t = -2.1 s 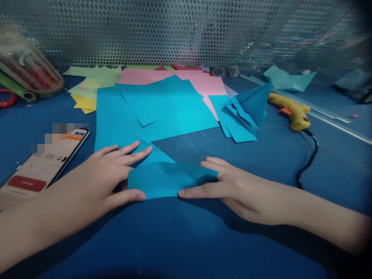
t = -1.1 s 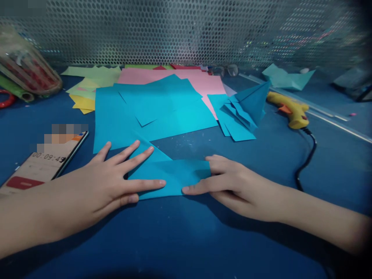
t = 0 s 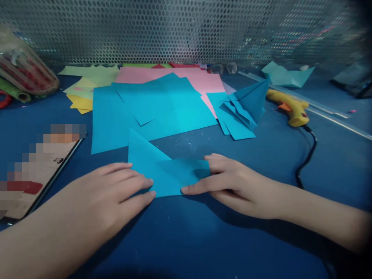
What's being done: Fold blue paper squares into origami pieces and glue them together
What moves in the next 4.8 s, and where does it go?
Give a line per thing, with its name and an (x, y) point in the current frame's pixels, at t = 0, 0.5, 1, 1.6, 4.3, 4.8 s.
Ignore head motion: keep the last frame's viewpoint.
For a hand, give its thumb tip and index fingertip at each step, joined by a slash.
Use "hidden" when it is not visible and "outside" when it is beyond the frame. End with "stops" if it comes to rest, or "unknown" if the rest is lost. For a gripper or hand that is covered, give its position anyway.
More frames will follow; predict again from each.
folded blue paper sheet: (162, 170) (160, 170) (162, 169) (160, 171) (187, 222) (173, 221)
left hand: (124, 195)/(156, 201) (145, 222)/(165, 202) (146, 226)/(174, 197) (152, 220)/(173, 209) unknown
right hand: (204, 182)/(183, 193) (203, 182)/(183, 192) (204, 181)/(183, 192) (204, 183)/(184, 193) (218, 183)/(240, 207) (202, 190)/(186, 174)

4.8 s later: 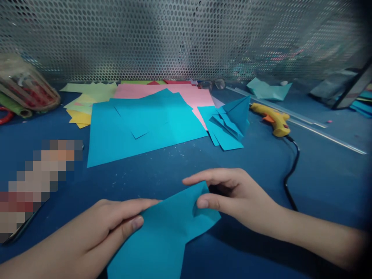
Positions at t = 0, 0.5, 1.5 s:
folded blue paper sheet: (164, 234) (164, 238) (145, 235)
right hand: (191, 202)/(178, 187) (189, 204)/(196, 212) (190, 193)/(188, 200)

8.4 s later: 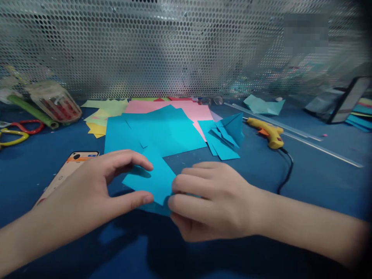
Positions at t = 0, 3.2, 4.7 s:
folded blue paper sheet: (156, 182) (165, 214) (165, 214)
red and yellow scissors: (15, 131) hidden (139, 109)
right hand: (172, 204)/(176, 209) (166, 177)/(163, 178) (164, 179)/(159, 174)

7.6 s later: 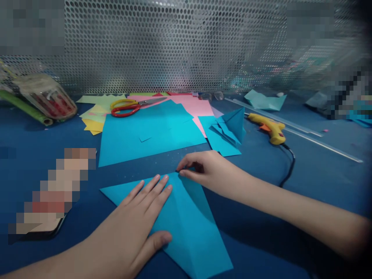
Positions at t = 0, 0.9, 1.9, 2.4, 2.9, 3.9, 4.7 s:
left hand: (169, 235)/(178, 188) (166, 215)/(178, 181) (168, 218)/(177, 186) (164, 217)/(180, 190) (162, 218)/(179, 196) (166, 241)/(180, 208) (161, 226)/(180, 209)
right hand: (180, 172)/(177, 174) (184, 178)/(180, 179) (182, 188)/(183, 186) (184, 190)/(186, 191) (184, 199)/(191, 195) (188, 202)/(189, 202) (190, 213)/(189, 207)

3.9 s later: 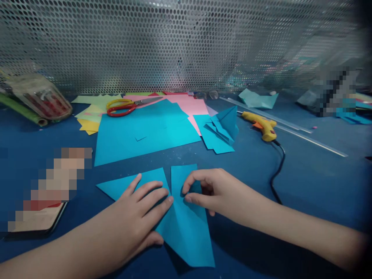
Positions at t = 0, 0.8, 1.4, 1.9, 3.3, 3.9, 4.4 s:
folded blue paper sheet: (173, 212) (174, 213) (176, 215) (170, 204) (165, 196) (164, 195) (161, 195)
left hand: (161, 235)/(174, 204) (156, 221)/(175, 205) (167, 247)/(179, 210) (166, 225)/(172, 203) (157, 229)/(180, 221) (158, 237)/(184, 230) (154, 237)/(185, 239)
right hand: (182, 198)/(183, 198) (183, 209)/(183, 203) (184, 214)/(183, 209) (181, 198)/(183, 200) (188, 216)/(192, 213) (193, 226)/(196, 224) (196, 236)/(195, 221)

